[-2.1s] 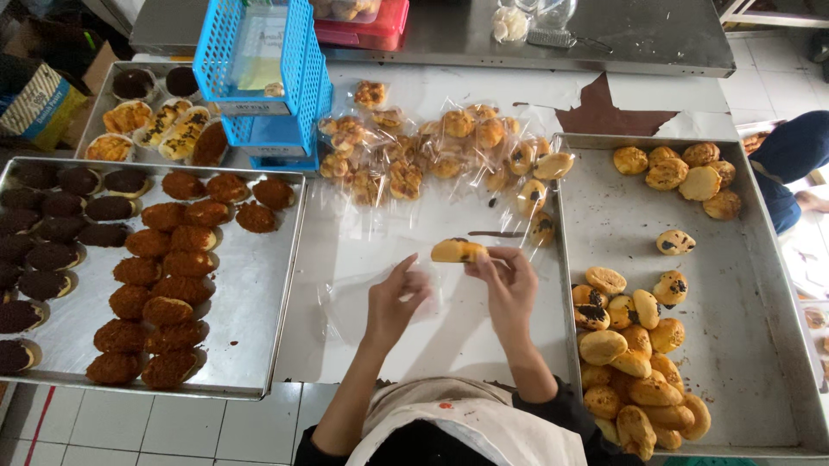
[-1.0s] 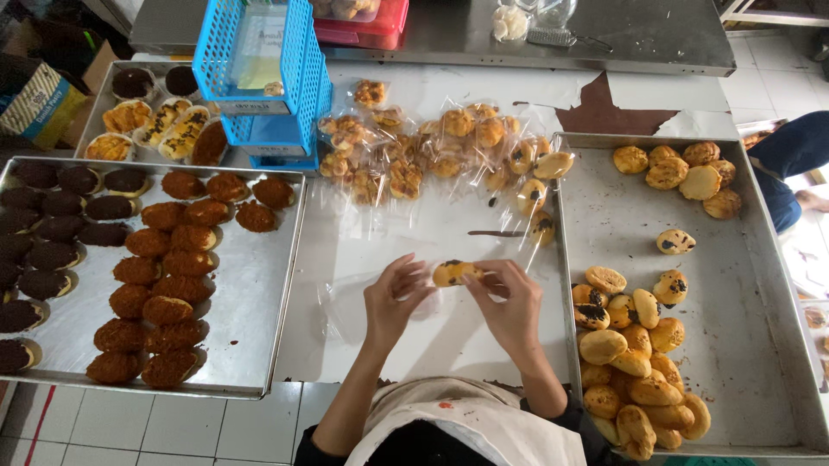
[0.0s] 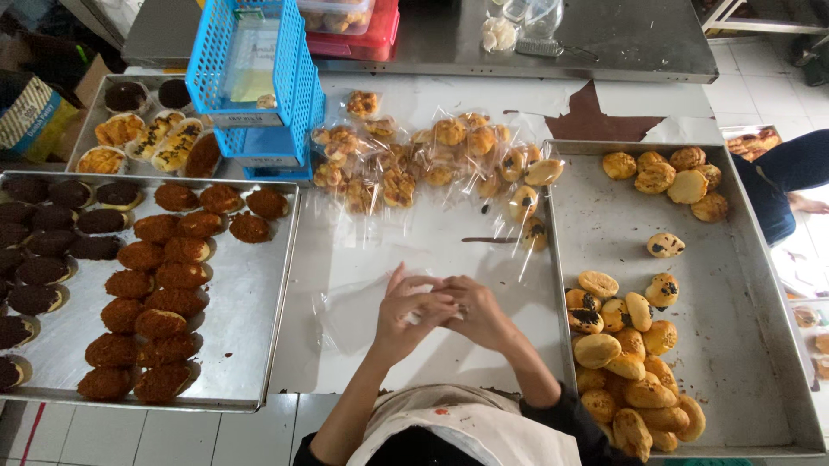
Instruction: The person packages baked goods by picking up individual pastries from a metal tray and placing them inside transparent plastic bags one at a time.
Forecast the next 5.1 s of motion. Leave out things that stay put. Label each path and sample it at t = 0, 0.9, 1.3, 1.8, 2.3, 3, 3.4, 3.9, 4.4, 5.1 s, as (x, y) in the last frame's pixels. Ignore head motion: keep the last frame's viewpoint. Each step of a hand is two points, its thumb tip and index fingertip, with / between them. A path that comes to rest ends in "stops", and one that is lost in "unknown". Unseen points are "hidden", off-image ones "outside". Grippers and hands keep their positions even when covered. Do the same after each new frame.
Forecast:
oval bun with chocolate sprinkles: (434, 304) (527, 162) stops
round bun with chocolate sprinkles: (665, 245) (652, 233) (649, 230) (437, 280) (442, 274) (438, 286) (429, 303) (426, 311) (443, 312) (438, 303)
clear plastic bag: (431, 308) (526, 165) stops
clear plastic bag: hidden (391, 300) (391, 292) (420, 294) (419, 316) (430, 307) (428, 311) (428, 320) (447, 317) (445, 301)
left hand: (442, 308)/(444, 295) (372, 276)/(365, 273) (373, 268)/(375, 267) (418, 289)/(422, 290) (428, 301)/(428, 302) (420, 288)/(436, 299) (418, 282)/(436, 290) (430, 289)/(438, 297) (451, 308)/(448, 307) (446, 297)/(451, 290)
right hand: (436, 321)/(431, 296) (634, 216)/(655, 203) (631, 227)/(655, 216) (448, 275)/(442, 263) (461, 264)/(449, 256) (445, 288)/(449, 267) (442, 294)/(432, 276) (426, 315)/(433, 307) (431, 332)/(433, 309) (460, 293)/(460, 283)

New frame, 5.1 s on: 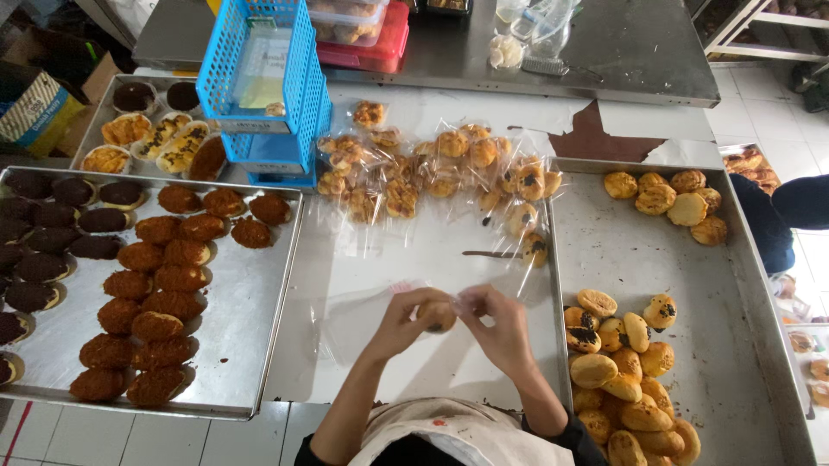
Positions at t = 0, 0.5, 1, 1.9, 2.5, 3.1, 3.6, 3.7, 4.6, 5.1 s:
round bun with chocolate sprinkles: (437, 316) (421, 315) (537, 188) hidden hidden hidden hidden hidden hidden hidden
plain oval golden bun: (596, 302) (596, 302) (596, 302) (596, 302) (590, 287) (462, 290) (436, 313) (438, 315) (529, 182) (526, 178)
clear plastic bag: (443, 313) (431, 307) (533, 193) hidden hidden hidden hidden hidden hidden hidden
clear plastic bag: hidden hidden (397, 312) (423, 302) (415, 301) (433, 314) (436, 319) (437, 320) (523, 190) (525, 184)
left hand: (444, 309)/(449, 303) (436, 303)/(430, 302) (405, 297)/(392, 288) (400, 291)/(425, 283) (412, 289)/(417, 288) (440, 310)/(438, 295) (436, 304)/(444, 293) (436, 305)/(446, 298) (383, 303)/(374, 296) (373, 296)/(367, 294)
right hand: (459, 306)/(459, 296) (452, 316)/(454, 290) (539, 194)/(541, 200) (437, 303)/(441, 296) (581, 285)/(600, 277) (466, 303)/(470, 278) (441, 315)/(437, 293) (439, 316)/(444, 287) (522, 215)/(531, 193) (645, 305)/(673, 307)

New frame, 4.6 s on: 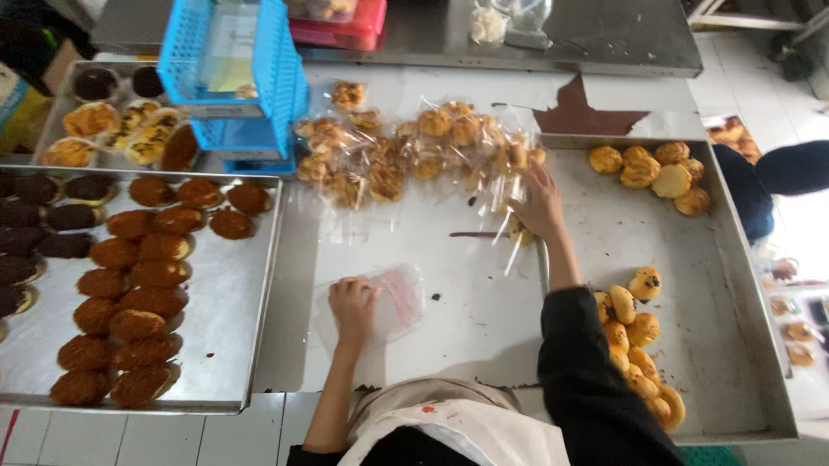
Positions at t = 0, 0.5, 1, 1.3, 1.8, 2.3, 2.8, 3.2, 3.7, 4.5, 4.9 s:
golden bun with chocolate sprinkles: (645, 283) (653, 278) (598, 243) (484, 258) (409, 277) (421, 275) (437, 283) (436, 295) (427, 292) (426, 296) (428, 322)
clear plastic bag: (386, 302) (384, 304) (386, 302) (388, 302) (328, 291) (398, 295) (409, 322) (407, 331) (419, 317) (424, 305) (427, 324)
left hand: (377, 291)/(367, 285) (366, 285)/(360, 283) (363, 284)/(363, 277) (364, 282)/(366, 273) (308, 264)/(318, 267) (402, 307)/(398, 303) (413, 306)/(414, 307) (410, 293)/(426, 308) (405, 280)/(428, 285) (438, 314)/(419, 280) (430, 302)/(432, 294)
right hand: (515, 196)/(523, 173) (639, 281)/(666, 281) (597, 256)/(610, 243) (499, 270)/(494, 251) (425, 277)/(410, 271) (441, 275)/(432, 257) (454, 283)/(439, 262) (449, 306)/(434, 276) (435, 293)/(436, 274) (436, 286)/(441, 278) (422, 302)/(421, 286)

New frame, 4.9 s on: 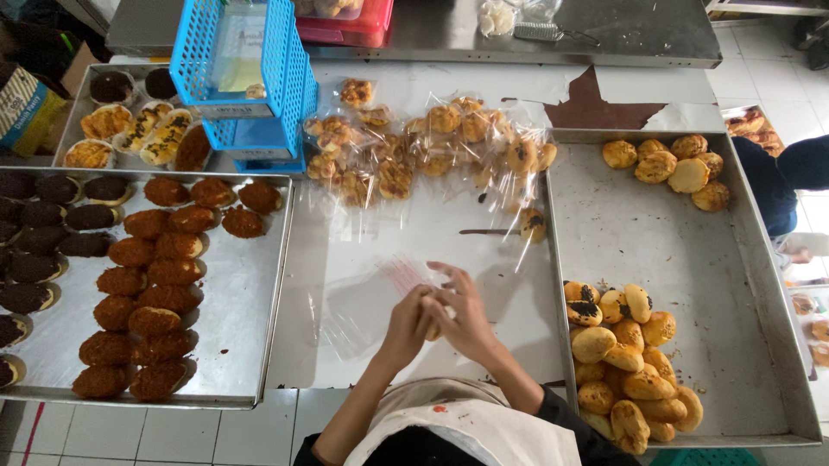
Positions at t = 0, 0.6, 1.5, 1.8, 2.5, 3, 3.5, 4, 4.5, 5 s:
golden bun with chocolate sprinkles: (434, 320) (543, 209) (536, 198) (536, 198) (536, 198) (536, 198) (536, 198) (536, 198) (536, 198) hidden
pale oval bun with chocolate sprinkles: (637, 303) (637, 303) (631, 296) (630, 259) (429, 293) (451, 267) (435, 290) (426, 303) (419, 328) (532, 180)
clear plastic bag: (434, 322) (535, 217) (528, 210) (528, 210) (528, 210) (528, 210) (528, 210) (528, 210) (528, 210) hidden
clear plastic bag: hidden (394, 300) (383, 291) (388, 298) (375, 303) (412, 306) (420, 310) (422, 319) (416, 309) (528, 191)
left hand: (436, 301)/(439, 293) (412, 283)/(394, 262) (367, 283)/(361, 282) (368, 290)/(364, 279) (361, 282)/(365, 281) (407, 296)/(408, 281) (412, 288)/(419, 280) (410, 292)/(423, 290) (419, 297)/(422, 290) (407, 285)/(392, 263)
right hand: (428, 301)/(427, 285) (535, 219)/(528, 217) (614, 290)/(646, 279) (613, 261)/(632, 254) (437, 279)/(423, 278) (458, 279)/(453, 248) (443, 303)/(439, 270) (437, 308)/(432, 278) (423, 318)/(425, 305) (538, 217)/(536, 205)

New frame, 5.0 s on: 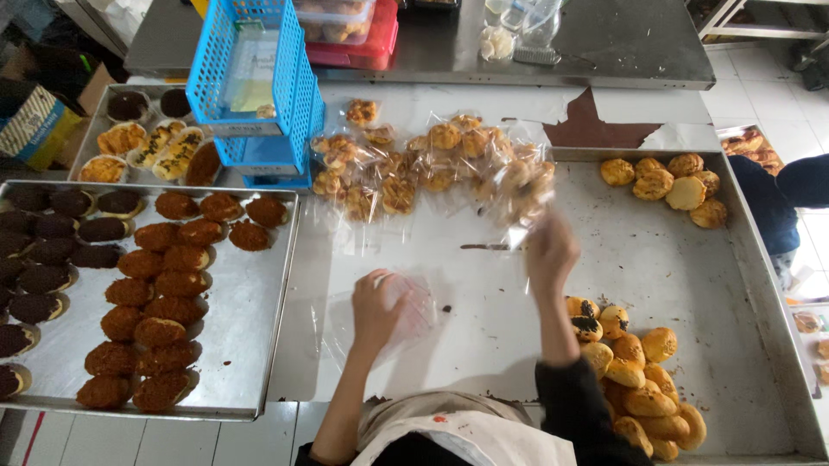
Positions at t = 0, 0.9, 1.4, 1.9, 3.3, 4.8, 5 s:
pale oval bun with chocolate sprinkles: (532, 194) (553, 195) stops
bun with dark chocolate patches: (582, 308) (580, 304) (582, 268) (493, 283) (446, 279) (447, 276) (436, 286)
clear plastic bag: (528, 205) (554, 205) stops
left hand: (409, 297)/(395, 275) (373, 298)/(365, 287) (385, 311)/(376, 301) (378, 309)/(373, 306) (388, 311)/(382, 299) (384, 298)/(385, 293) (387, 297)/(387, 293)
right hand: (538, 230)/(537, 218) (575, 309)/(586, 296) (582, 278)/(592, 267) (498, 295)/(499, 281) (461, 275)/(443, 271) (464, 278)/(451, 272) (453, 279)/(443, 277)

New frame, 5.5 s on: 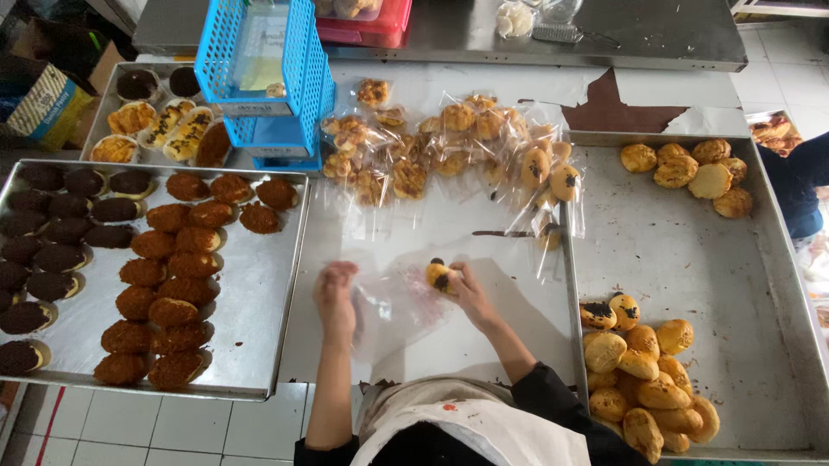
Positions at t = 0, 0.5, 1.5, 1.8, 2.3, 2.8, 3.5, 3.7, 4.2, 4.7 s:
bun with dark chocolate patches: (440, 277) (446, 259) (447, 286) (454, 275) (441, 291) (442, 285) (438, 297) (430, 293) (428, 296) (432, 280)
clear plastic bag: (382, 298) (386, 308) (404, 315) (408, 310) (411, 313) (417, 311) (421, 316) (421, 314) (425, 309) (428, 304)
left hand: (336, 270)/(347, 269) (343, 270)/(357, 267) (401, 281)/(412, 277) (403, 282)/(415, 277) (412, 282)/(418, 273) (420, 296)/(421, 267) (423, 313)/(426, 275) (431, 313)/(426, 272) (435, 310)/(416, 266) (419, 284)/(410, 282)
right hand: (451, 270)/(443, 269) (448, 264)/(454, 250) (452, 274)/(452, 265) (460, 271)/(460, 256) (446, 275)/(445, 266) (449, 269)/(448, 262) (440, 281)/(442, 273) (439, 282)/(442, 271) (428, 292)/(429, 286) (436, 280)/(440, 272)

